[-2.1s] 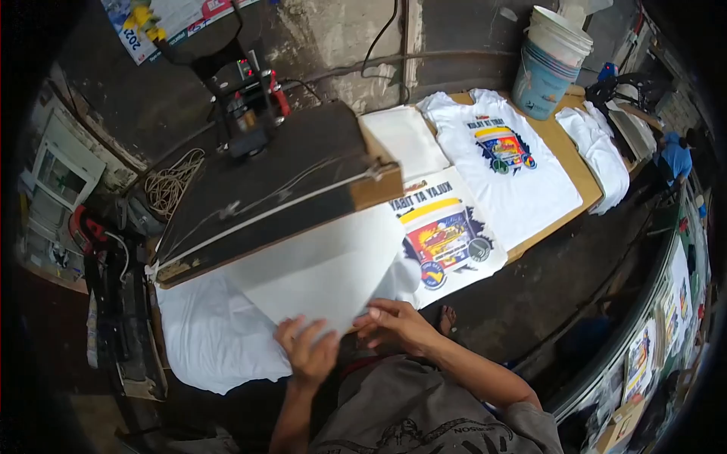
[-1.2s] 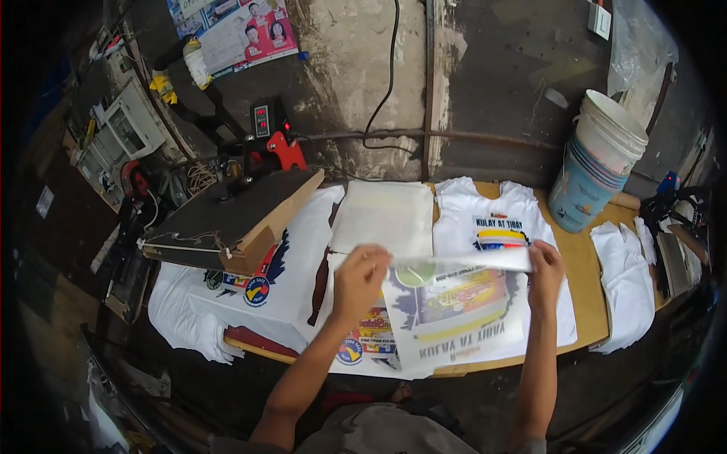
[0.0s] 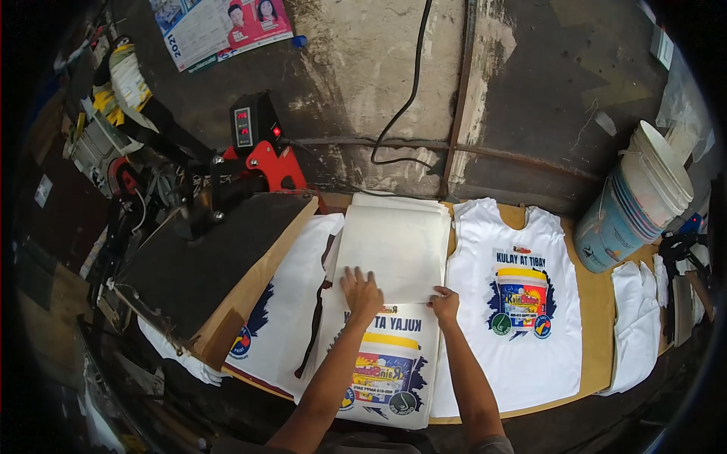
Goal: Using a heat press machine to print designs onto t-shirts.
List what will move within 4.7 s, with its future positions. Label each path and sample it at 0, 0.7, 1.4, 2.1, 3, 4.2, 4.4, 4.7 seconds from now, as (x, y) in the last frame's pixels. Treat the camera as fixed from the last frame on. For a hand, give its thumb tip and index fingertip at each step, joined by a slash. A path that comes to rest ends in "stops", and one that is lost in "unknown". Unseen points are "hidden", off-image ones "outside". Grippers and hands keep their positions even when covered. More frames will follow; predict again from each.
white printed sleeveless shirt: (282, 312) (282, 312) (282, 312) (259, 314) outside (552, 305) (525, 306) (514, 316)
left hand: (372, 289)/(361, 274) (408, 274)/(397, 250) (298, 410)/(300, 406) (191, 320)/(206, 316) outside/(229, 445) (463, 340)/(457, 299) (443, 353)/(441, 324) (438, 364)/(434, 339)
right hand: (432, 298)/(433, 291) (443, 378)/(449, 365) (394, 397)/(392, 383) (325, 388)/(325, 374) outside/(616, 450) (633, 334)/(641, 311) (590, 349)/(595, 329) (572, 357)/(576, 339)

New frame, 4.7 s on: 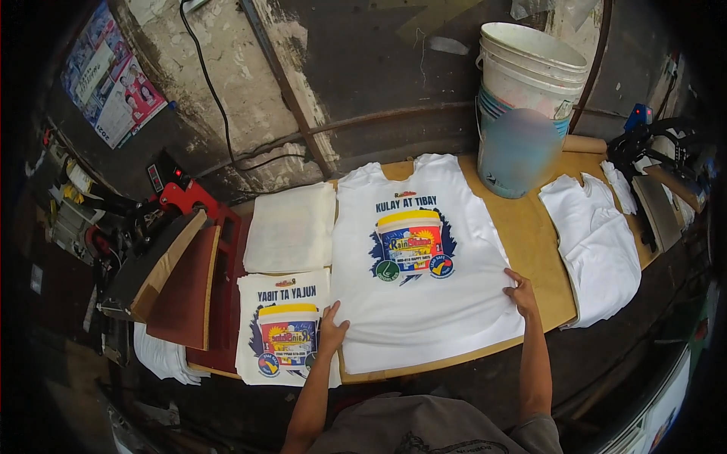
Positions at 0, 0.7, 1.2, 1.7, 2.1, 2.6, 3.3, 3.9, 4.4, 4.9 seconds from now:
plain white sleeveless shirt: (161, 354) (161, 354) (161, 354) (161, 354) (161, 354) (161, 354) (161, 354) (161, 354) (157, 332) (163, 317)
left hand: (348, 324)/(337, 302) (343, 351)/(340, 339) (346, 362)/(343, 342) (387, 405)/(392, 399) (387, 403)/(389, 401) (388, 413)/(386, 414) (354, 439)/(356, 438) (254, 404)/(257, 402) (167, 338)/(164, 334) (166, 330)/(160, 321)
right hand: (505, 292)/(505, 271) (520, 318)/(520, 312) (516, 332)/(514, 316) (407, 392)/(404, 389) (411, 402)/(400, 396) (401, 420)/(394, 409) (381, 443)/(373, 438) (342, 427)/(333, 417) (217, 386)/(218, 383) (164, 276)/(167, 276)

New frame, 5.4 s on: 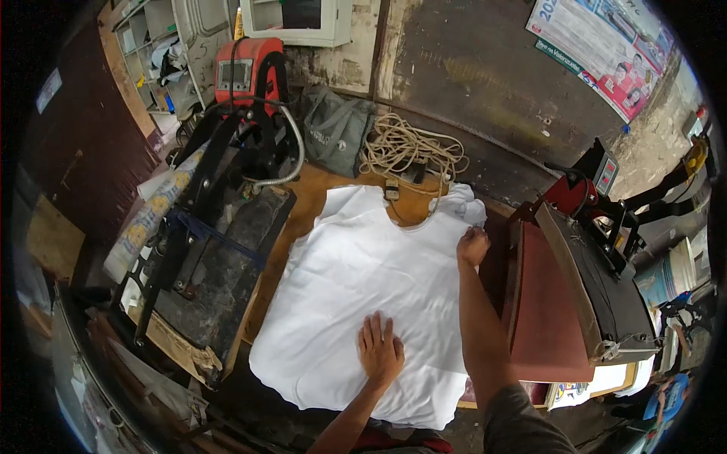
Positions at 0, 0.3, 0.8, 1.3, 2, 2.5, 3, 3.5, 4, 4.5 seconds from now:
plain white sleeveless shirt: (369, 297) (369, 300) (383, 310) (431, 388) outside (580, 453) outside (477, 386) (471, 309) (466, 303)
left hand: (395, 339)/(390, 321) (360, 302)/(366, 297) (330, 321)/(330, 313) (276, 430)/(270, 420) outside (510, 416)/(513, 400) (475, 338)/(487, 325) (481, 334)/(493, 330) (441, 312)/(441, 298) (432, 294)/(430, 295)
right hand: (467, 232)/(470, 231) (387, 347)/(387, 343) (414, 417)/(412, 415) (489, 447)/(485, 444) (625, 416)/(625, 414) outside outside (480, 361)/(509, 306) (489, 289)/(490, 300) (485, 282)/(485, 289)

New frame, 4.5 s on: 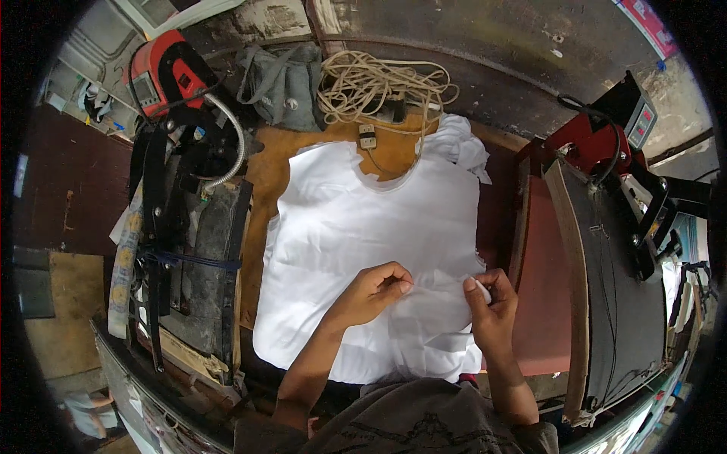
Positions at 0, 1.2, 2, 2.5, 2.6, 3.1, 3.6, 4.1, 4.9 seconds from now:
plain white sleeveless shirt: (437, 318) (469, 421) (517, 447) (556, 428) (569, 425) (538, 425) (521, 380) (520, 379) (552, 421)
left hand: (409, 287)/(408, 286) (430, 412)/(413, 400) (496, 450)/(498, 447) (525, 420)/(541, 413) (526, 431)/(544, 425) (473, 414)/(480, 411) (472, 364)/(476, 362) (467, 361)/(472, 358) (472, 414)/(475, 400)
right hand: (471, 279)/(473, 285) (517, 428)/(497, 403) outside (571, 435)/(578, 431) (585, 429)/(593, 424) (585, 420)/(584, 414) (569, 368)/(571, 361) (567, 371)/(569, 361) (626, 373)/(623, 370)

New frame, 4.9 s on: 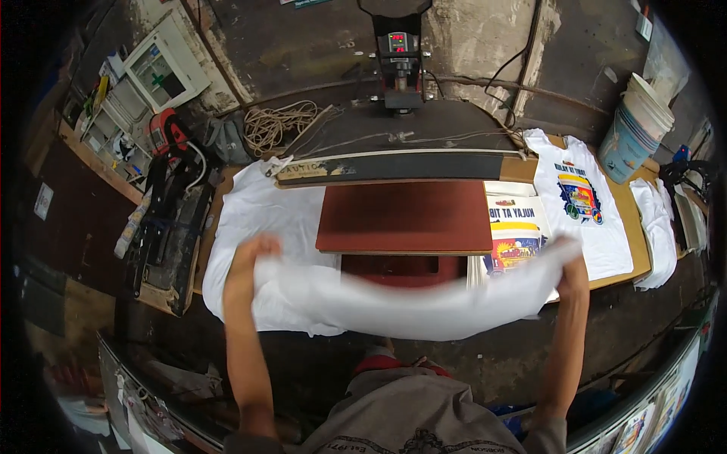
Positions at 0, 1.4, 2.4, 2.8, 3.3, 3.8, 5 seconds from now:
plain white sleeveless shirt: (415, 309) (397, 289) (398, 299) (393, 252) (394, 232) (397, 243) (389, 253)
left hand: (273, 261)/(280, 253) (258, 251)/(257, 233) (273, 311)/(254, 268) (262, 217)/(260, 187) (268, 218)/(273, 203) (274, 187)/(286, 176) (279, 219)/(281, 213)
right hand: (549, 246)/(545, 247) (537, 235)/(536, 227) (532, 302)/(539, 254) (537, 198)/(537, 173) (506, 152)/(505, 146) (516, 168)/(511, 162) (506, 226)/(501, 220)

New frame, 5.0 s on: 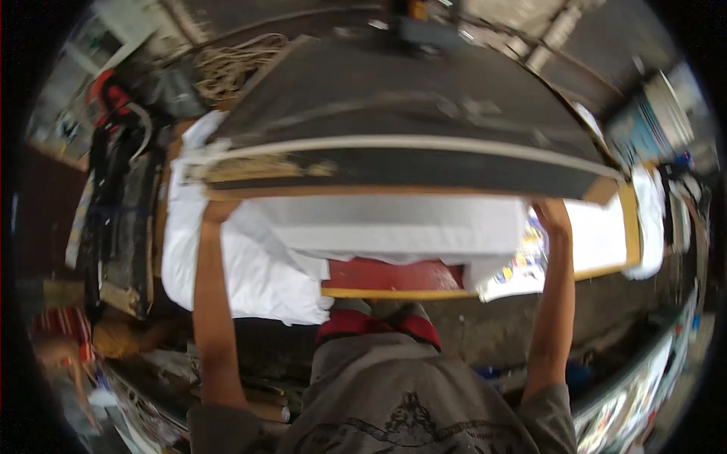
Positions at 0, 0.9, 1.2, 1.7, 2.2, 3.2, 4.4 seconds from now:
plain white sleeveless shirt: (392, 227) (421, 190) (411, 190) stops
colorful transfer paper sheet: (526, 255) (526, 255) (526, 255) (526, 255) (543, 241) (574, 290) (613, 307)
left hand: (250, 183)/(252, 174) (265, 232)/(273, 209) (262, 237)/(254, 218) (301, 290)/(301, 286) (349, 306)/(352, 303) (495, 301)/(505, 274) (520, 319)/(542, 291)
right hand: (529, 206)/(524, 197) (526, 254)/(542, 211) (523, 246)/(532, 222) (480, 267)/(488, 251) (487, 267)/(488, 261) (568, 327)/(578, 306) (584, 370)/(605, 357)

